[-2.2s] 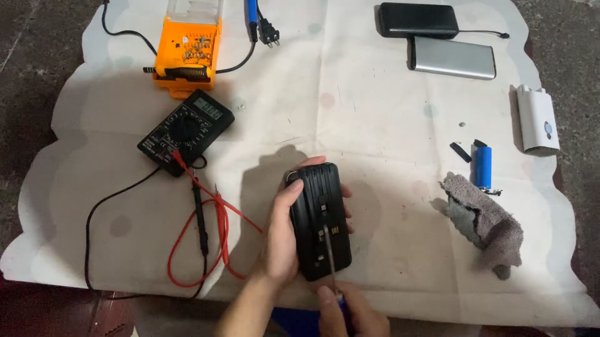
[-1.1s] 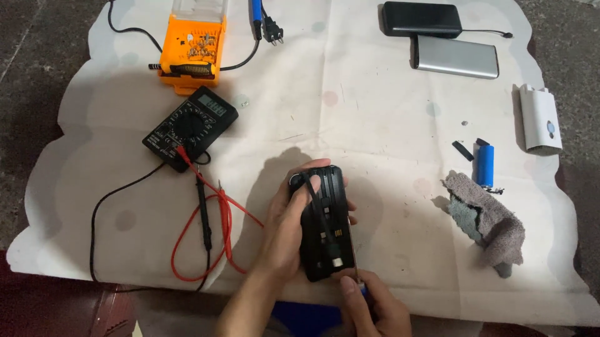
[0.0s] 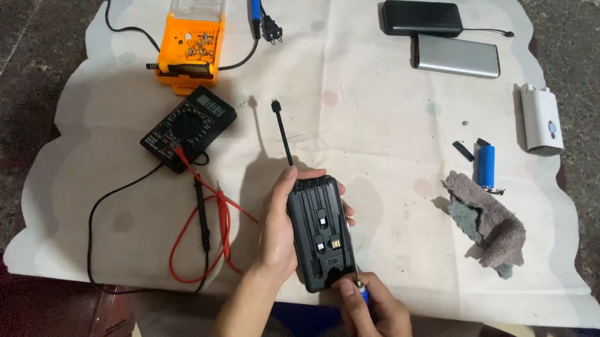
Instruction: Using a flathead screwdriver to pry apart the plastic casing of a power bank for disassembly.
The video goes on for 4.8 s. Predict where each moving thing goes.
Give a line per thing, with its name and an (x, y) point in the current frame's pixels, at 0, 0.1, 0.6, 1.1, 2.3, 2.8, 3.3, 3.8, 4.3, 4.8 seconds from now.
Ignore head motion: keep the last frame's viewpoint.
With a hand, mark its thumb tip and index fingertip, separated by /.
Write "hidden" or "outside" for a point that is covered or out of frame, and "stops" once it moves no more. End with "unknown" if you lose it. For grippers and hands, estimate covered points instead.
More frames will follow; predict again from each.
blue-handled flathead screwdriver: (360, 286) (359, 286) (360, 285) (359, 285) (428, 254) (391, 259) (398, 254) (398, 255) (396, 254) (368, 237)
left hand: (290, 170)/(325, 177) (290, 170)/(325, 177) (290, 173)/(324, 177) (304, 181)/(322, 177) (306, 180)/(325, 176) (286, 170)/(328, 175) (297, 182)/(323, 178) (308, 191)/(323, 178) (313, 198)/(322, 181) (315, 208)/(325, 183)
right hand: (346, 284)/(334, 290) (345, 283)/(334, 294) (343, 281)/(336, 295) (344, 283)/(337, 296) (419, 255)/(404, 240) (385, 265)/(373, 249) (393, 257)/(378, 245) (391, 261)/(378, 247) (384, 265)/(379, 249) (319, 267)/(358, 245)

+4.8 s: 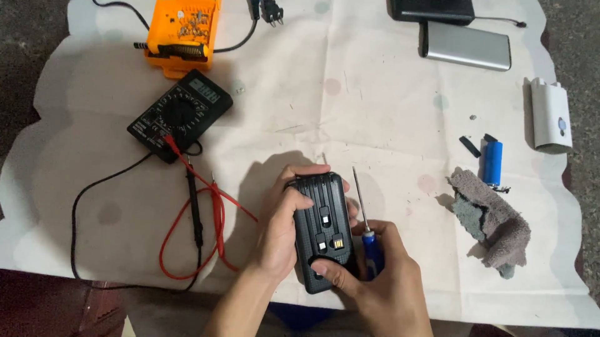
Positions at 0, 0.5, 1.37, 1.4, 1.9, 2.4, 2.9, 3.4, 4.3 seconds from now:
black power bank with built-in cables: (324, 231) (323, 232) (322, 233) (321, 234) (322, 233) (322, 231) (325, 233) (333, 236) (355, 264)
blue-handled flathead screwdriver: (367, 232) (366, 229) (364, 222) (364, 221) (363, 222) (367, 240) (391, 292) (404, 283) (429, 253)
left hand: (313, 201)/(325, 176) (313, 203)/(325, 175) (311, 204)/(324, 177) (311, 205)/(324, 177) (312, 204)/(321, 177) (312, 203)/(319, 175) (311, 187)/(322, 177) (270, 167)/(304, 155) (349, 286)/(337, 251)
right hand: (316, 263)/(357, 240) (326, 259)/(349, 239) (317, 265)/(351, 243) (316, 265)/(350, 243) (314, 256)/(355, 244) (322, 272)/(349, 241) (378, 301)/(366, 285) outside/(382, 247) (435, 271)/(393, 247)

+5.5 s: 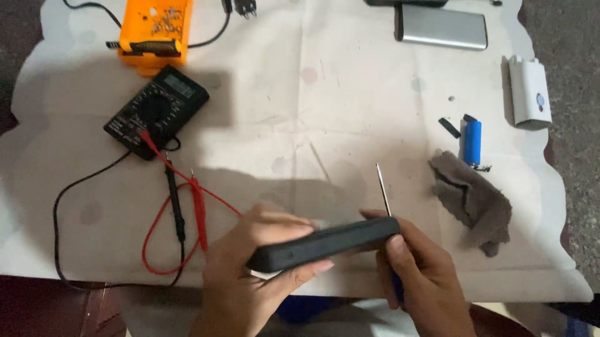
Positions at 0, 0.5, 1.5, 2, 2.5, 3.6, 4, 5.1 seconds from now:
black power bank with built-in cables: (323, 244) (315, 232) (313, 229) (304, 228) (306, 230) (295, 230) stops
blue-handled flathead screwdriver: (392, 234) (368, 296) (355, 306) (349, 312) (340, 309) (332, 309) (332, 314) (312, 308)
left hand: (334, 263)/(310, 230) (321, 248)/(310, 226) (268, 239)/(315, 228) (290, 243)/(316, 233) (275, 231)/(311, 229) (295, 240)/(296, 236) (284, 245)/(296, 246) (294, 233)/(291, 239)
right hand: (390, 237)/(362, 213) (380, 306)/(349, 277) (354, 314)/(322, 318) (345, 318)/(317, 319) (335, 313)/(309, 314) (328, 309)/(308, 331) (329, 320)/(307, 327) (308, 309)/(291, 317)

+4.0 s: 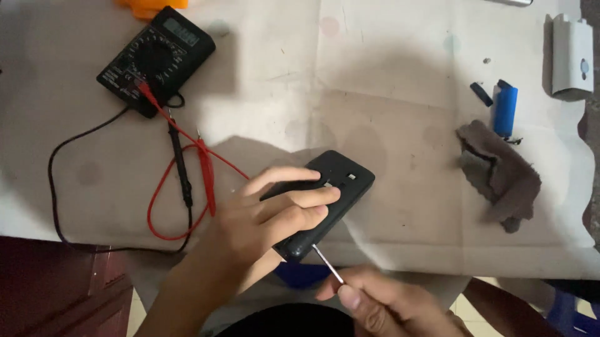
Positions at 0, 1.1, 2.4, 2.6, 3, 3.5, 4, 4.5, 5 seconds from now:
black power bank with built-in cables: (317, 204) (316, 201) (318, 206) (314, 207) (336, 215) (316, 184) (332, 211) (333, 212) (326, 208)
blue-handled flathead screwdriver: (347, 288) (325, 281) (338, 285) (397, 276) (391, 243) (400, 239) (386, 250) (390, 256) (379, 250)
left hand: (302, 217)/(318, 219) (316, 205)/(313, 211) (314, 223)/(312, 226) (309, 227)/(317, 224) (336, 257)/(338, 158) (336, 202)/(340, 134) (341, 234)/(346, 164) (341, 240)/(332, 160) (333, 235)/(322, 162)
right hand: (345, 294)/(320, 299) (321, 282)/(302, 289) (335, 286)/(321, 291) (360, 274)/(363, 254) (345, 271)/(358, 200) (391, 247)/(367, 200) (383, 263)/(352, 226) (399, 279)/(376, 232) (390, 273)/(357, 234)

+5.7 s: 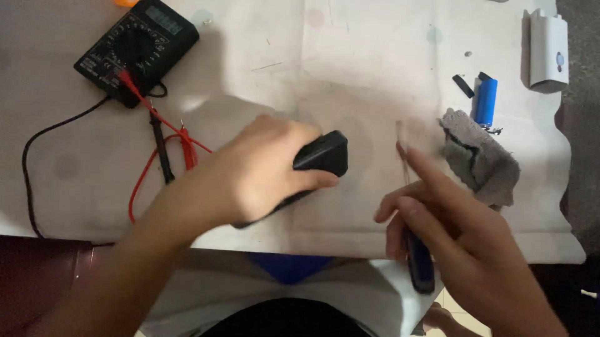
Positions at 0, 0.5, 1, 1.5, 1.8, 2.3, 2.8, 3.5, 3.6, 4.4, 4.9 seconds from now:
black power bank with built-in cables: (292, 180) (302, 167) (306, 166) (309, 168) (306, 177) (305, 181) (304, 189) (305, 189) (306, 189) (309, 195) (309, 193)
blue-handled flathead screwdriver: (411, 215) (412, 204) (404, 197) (416, 217) (399, 215) (399, 221) (401, 225) (412, 242) (412, 243) (403, 238) (404, 231)
left hand: (337, 180)/(299, 177) (337, 182)/(297, 169) (336, 176)/(298, 164) (335, 185)/(318, 155) (338, 188)/(329, 146) (306, 178)/(322, 177) (298, 180)/(322, 177) (298, 185)/(320, 181) (297, 185)/(320, 181) (302, 179)/(320, 189) (304, 178)/(322, 188)
right hand: (407, 205)/(400, 137) (413, 205)/(394, 170) (393, 210)/(372, 160) (423, 254)/(393, 199) (408, 239)/(380, 181) (428, 259)/(382, 199) (426, 305)/(377, 198) (443, 267)/(378, 205) (450, 269)/(376, 204) (402, 261)/(385, 204) (403, 259)/(386, 204)

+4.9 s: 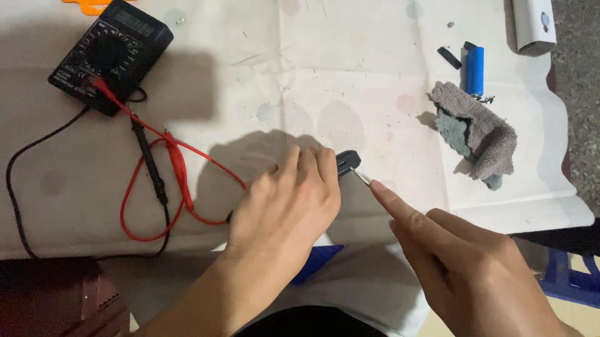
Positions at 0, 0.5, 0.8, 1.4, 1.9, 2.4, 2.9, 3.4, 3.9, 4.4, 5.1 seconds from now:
black power bank with built-in cables: (300, 183) (300, 183) (301, 185) (300, 183) (299, 178) (294, 171) (304, 177) (301, 184) (306, 189) (318, 214) (328, 220)
blue-handled flathead screwdriver: (401, 210) (418, 213) (400, 215) (399, 211) (397, 216) (391, 208) (402, 229) (408, 244) (408, 253) (414, 253) (450, 256)
left hand: (293, 168)/(313, 176) (293, 173)/(313, 178) (286, 185)/(313, 174) (289, 180)/(311, 176) (336, 179)/(310, 162) (325, 177)/(308, 154) (331, 200)/(319, 148) (334, 207)/(317, 157) (340, 214)/(320, 164) (350, 248)/(324, 188) (347, 248)/(330, 195)
right hand: (403, 239)/(379, 184) (456, 240)/(381, 185) (415, 250)/(375, 185) (416, 233)/(377, 186) (385, 226)/(378, 191) (394, 229)/(383, 185) (401, 247)/(388, 203) (404, 265)/(390, 215) (403, 271)/(388, 221) (416, 274)/(398, 235) (470, 318)/(426, 232)

